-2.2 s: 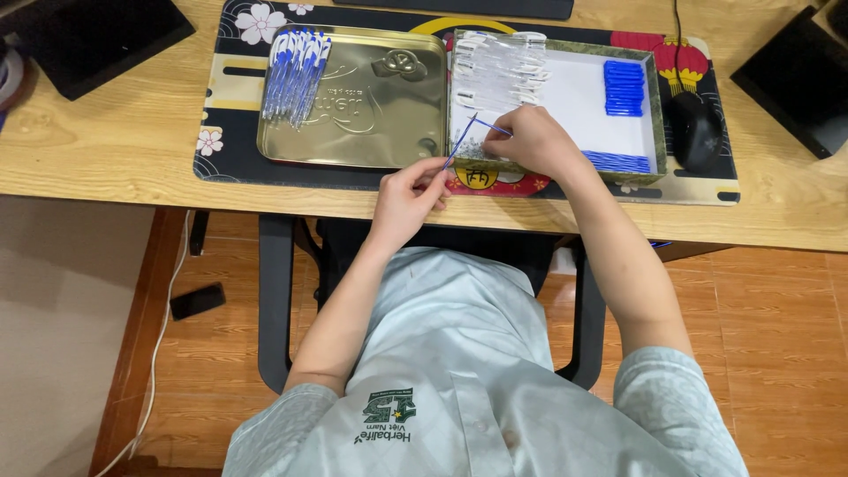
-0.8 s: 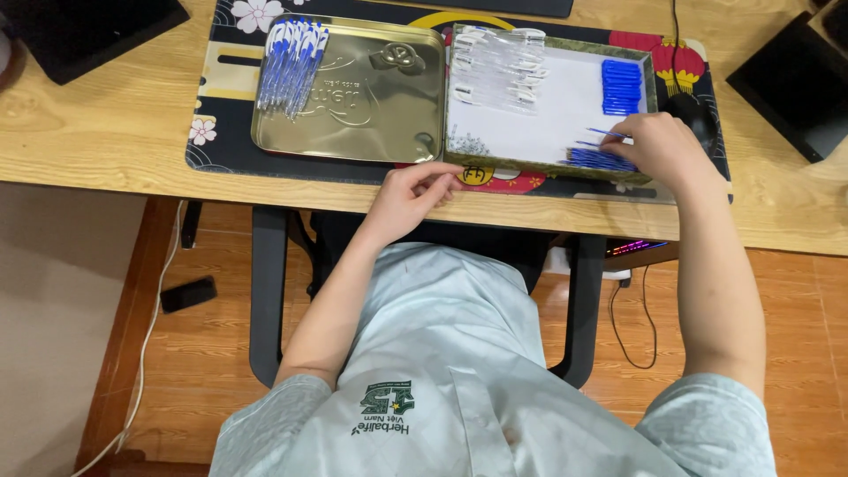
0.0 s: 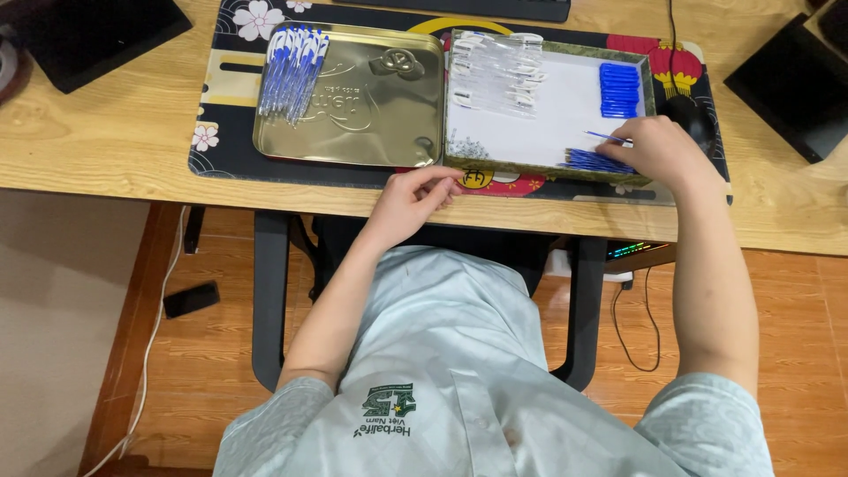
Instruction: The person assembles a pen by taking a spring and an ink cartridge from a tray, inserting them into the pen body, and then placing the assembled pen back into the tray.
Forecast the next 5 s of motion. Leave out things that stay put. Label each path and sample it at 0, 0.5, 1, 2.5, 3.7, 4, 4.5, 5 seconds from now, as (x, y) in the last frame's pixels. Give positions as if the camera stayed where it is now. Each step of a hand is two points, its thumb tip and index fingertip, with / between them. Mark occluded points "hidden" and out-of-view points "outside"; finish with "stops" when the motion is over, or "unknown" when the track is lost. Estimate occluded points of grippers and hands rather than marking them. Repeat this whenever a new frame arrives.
thin blue ink refill: (616, 139) (620, 130) (602, 138) (549, 197) (515, 215) (513, 213) (522, 194) (534, 187)
blue pen clicker: hidden hidden hidden (480, 151) (458, 152) (448, 154) (480, 178) (481, 175)
left hand: (448, 183)/(463, 177) (352, 111)/(346, 95) (326, 108)/(323, 112) (469, 180)/(472, 163) (462, 179)/(459, 162) (463, 178)/(457, 162) (484, 196)/(477, 175) (487, 195)/(476, 173)
right hand: (597, 148)/(607, 147) (601, 134)/(605, 123) (578, 138)/(573, 123) (534, 188)/(506, 191) (489, 195)/(481, 186) (486, 193)/(478, 184) (495, 189)/(489, 190) (512, 182)/(500, 189)

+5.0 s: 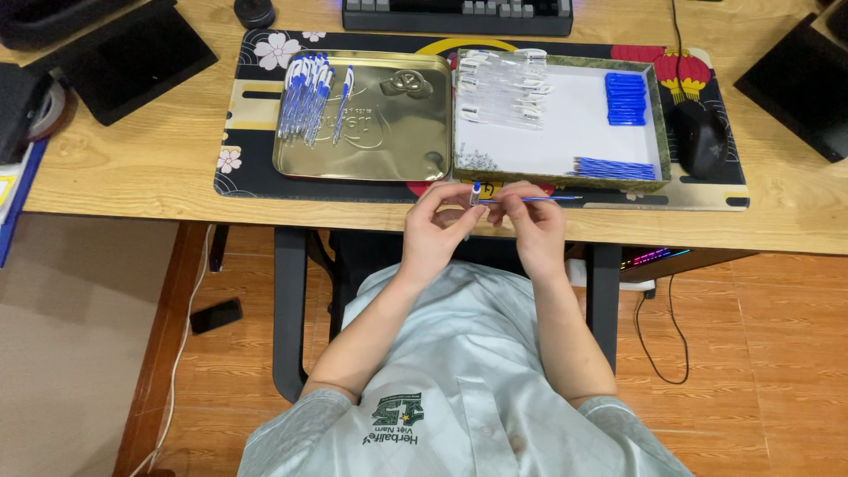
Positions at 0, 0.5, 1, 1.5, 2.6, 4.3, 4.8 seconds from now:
thin blue ink refill: (530, 199) (524, 205) (556, 199) (549, 202) (518, 218) hidden hidden
clear pen barrel with white clip: (473, 201) (475, 222) (486, 229) (476, 226) (449, 229) (411, 222) (408, 225)
blue pen clicker: (477, 188) (498, 202) (516, 205) (511, 215) (485, 207) (634, 97) (623, 102)
left hand: (483, 208)/(472, 187) (497, 221)/(483, 206) (503, 231)/(506, 197) (508, 228)/(507, 208) (469, 206)/(478, 198) (423, 186)/(437, 186) (421, 192)/(436, 191)
right hand: (508, 195)/(497, 201) (493, 210)/(497, 194) (528, 198)/(521, 191) (523, 202)/(518, 196) (495, 213)/(494, 205) (630, 100)/(632, 95) (626, 106)/(621, 102)

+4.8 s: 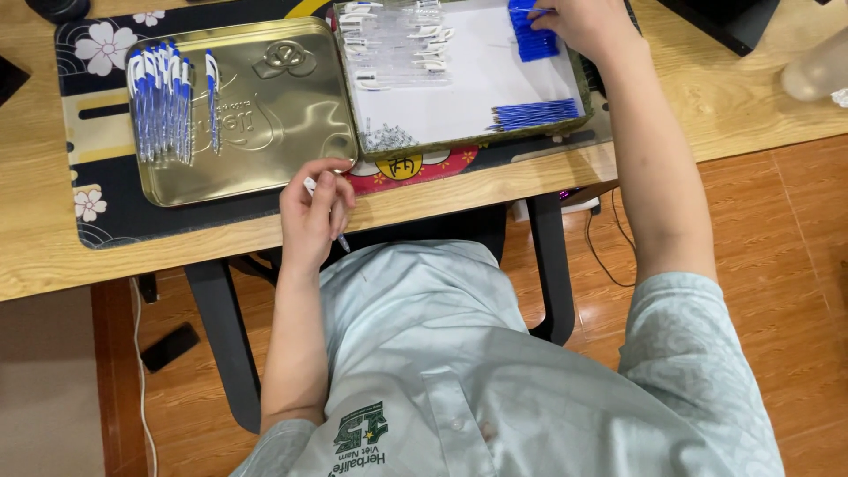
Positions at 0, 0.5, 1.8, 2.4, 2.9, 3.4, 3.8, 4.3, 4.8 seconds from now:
thin blue ink refill: hidden hidden (450, 189) (462, 138) (450, 126) (539, 22) (475, 0) (437, 19) (414, 42)
clear pen barrel with white clip: (327, 215) (329, 214) (391, 197) (438, 122) (410, 106) outside outside (399, 17) hidden
thin blue ink refill: hidden hidden (391, 197) (431, 131) (408, 137) (390, 140) (360, 123) stops
left hand: (331, 174)/(350, 167) (326, 173)/(353, 167) (328, 188)/(365, 165) (397, 172)/(403, 172) (406, 176)/(408, 175) (379, 172)/(380, 159) (365, 165)/(370, 157) stops
right hand: (540, 19)/(534, 15) (538, 2)/(542, 1) (419, 204)/(407, 191) (422, 145)/(413, 138) (405, 132)/(396, 127) (477, 14)/(458, 5) (433, 18)/(433, 13) (416, 36)/(416, 39) (413, 66)/(414, 55)

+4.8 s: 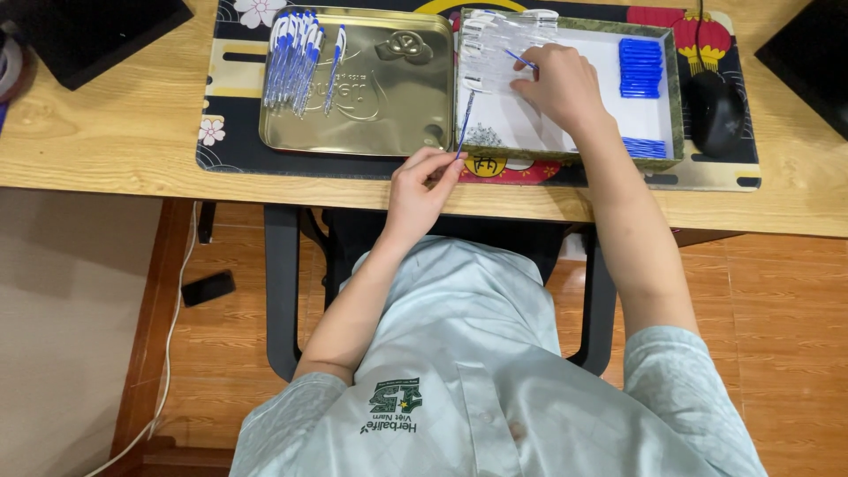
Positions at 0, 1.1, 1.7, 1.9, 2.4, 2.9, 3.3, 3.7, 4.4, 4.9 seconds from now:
thin blue ink refill: (525, 62) (521, 98) (512, 99) (502, 130) (613, 98) (627, 115) (628, 118) (631, 114) (644, 96) (626, 114)
thin blue ink refill: (465, 125) (474, 128) (470, 124) (469, 134) (603, 104) (620, 129) hidden hidden hidden hidden
clear pen with blue clicker and white clip: (334, 68) (334, 68) (334, 68) (334, 68) (334, 68) (334, 68) (334, 68) (334, 68) (331, 62) (322, 55)
left hand: (459, 165)/(464, 156) (460, 166)/(465, 160) (460, 167)/(466, 159) (462, 167)/(467, 161) (459, 164)/(469, 163) (460, 164)/(470, 165) (460, 164)/(470, 165) (454, 159)/(467, 160) (361, 77)/(348, 73) (354, 81)/(338, 73)
right hand: (517, 84)/(521, 74) (507, 115)/(516, 124) (492, 114)/(495, 125) (466, 142)/(455, 133) (596, 107)/(599, 102) (621, 128)/(620, 128) (613, 131)/(623, 131) (615, 123)/(632, 128) (621, 96)/(621, 116) (597, 114)/(591, 121)

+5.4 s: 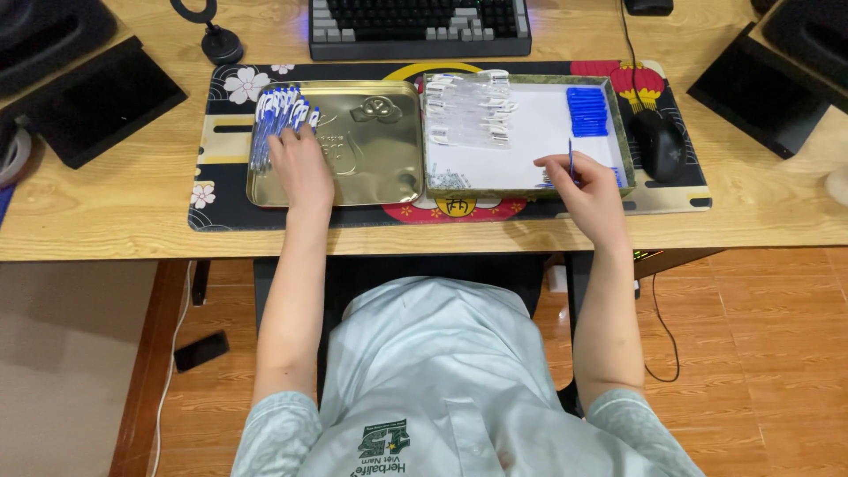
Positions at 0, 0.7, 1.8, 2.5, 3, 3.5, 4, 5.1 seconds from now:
thin blue ink refill: (571, 159) (509, 219) (494, 231) (481, 235) (497, 227) (527, 204) (519, 236) (525, 242)
clear pen barrel with white clip: hidden (467, 235) (452, 219) (443, 214) (443, 216) (449, 222) (449, 237) (440, 242)
blue pen clicker: hidden (495, 219) (426, 187) (415, 185) (439, 208) (456, 211) (482, 218) (470, 227)
left hand: (308, 144)/(308, 138) (467, 230)/(481, 222) (449, 211)/(446, 193) (441, 207)/(436, 192) (454, 220)/(444, 205) (463, 224)/(448, 209) (469, 231)/(460, 222) (468, 235)/(468, 224)
right hand: (550, 166)/(539, 167) (465, 220)/(463, 215) (466, 214)/(455, 207) (455, 219)/(449, 208) (462, 217)/(455, 211) (509, 200)/(484, 200) (480, 216)/(476, 211) (488, 219)/(478, 218)

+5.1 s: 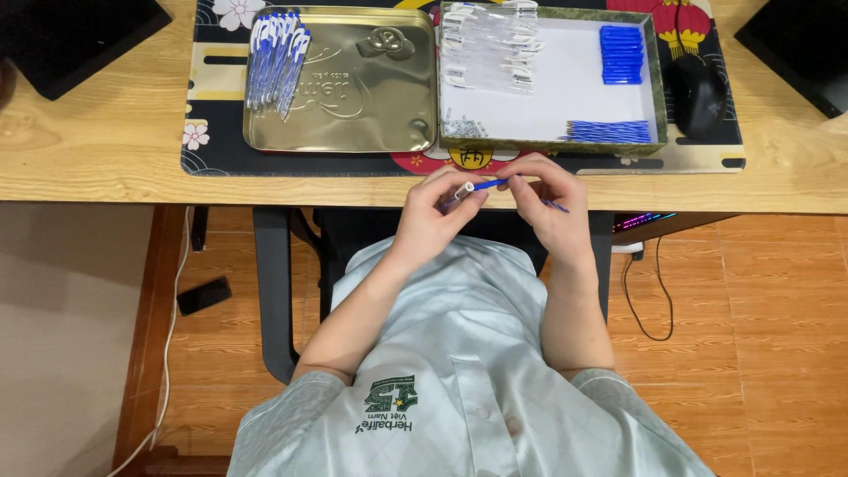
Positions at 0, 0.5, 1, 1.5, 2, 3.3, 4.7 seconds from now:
thin blue ink refill: (550, 203) (529, 213) (504, 209) (607, 98) (634, 58) hidden (551, 87)
clear pen barrel with white clip: (453, 199) (442, 203) (447, 206) (412, 176) (402, 183) (431, 214) (494, 58)
blue pen clicker: (489, 184) (474, 179) (467, 182) hidden hidden hidden hidden
thin blue ink refill: hidden hidden hidden hidden hidden (433, 217) (476, 136)
left hand: (486, 193)/(486, 180) (462, 180)/(470, 163) (460, 185)/(474, 158) (444, 164)/(446, 138) (398, 147)/(433, 149) (396, 184)/(441, 190) (465, 178)/(464, 176)
right hand: (509, 176)/(498, 174) (487, 184)/(478, 172) (475, 191)/(466, 178) (603, 104)/(593, 85) (630, 63)/(632, 54) (472, 187)/(455, 207) (483, 76)/(478, 77)

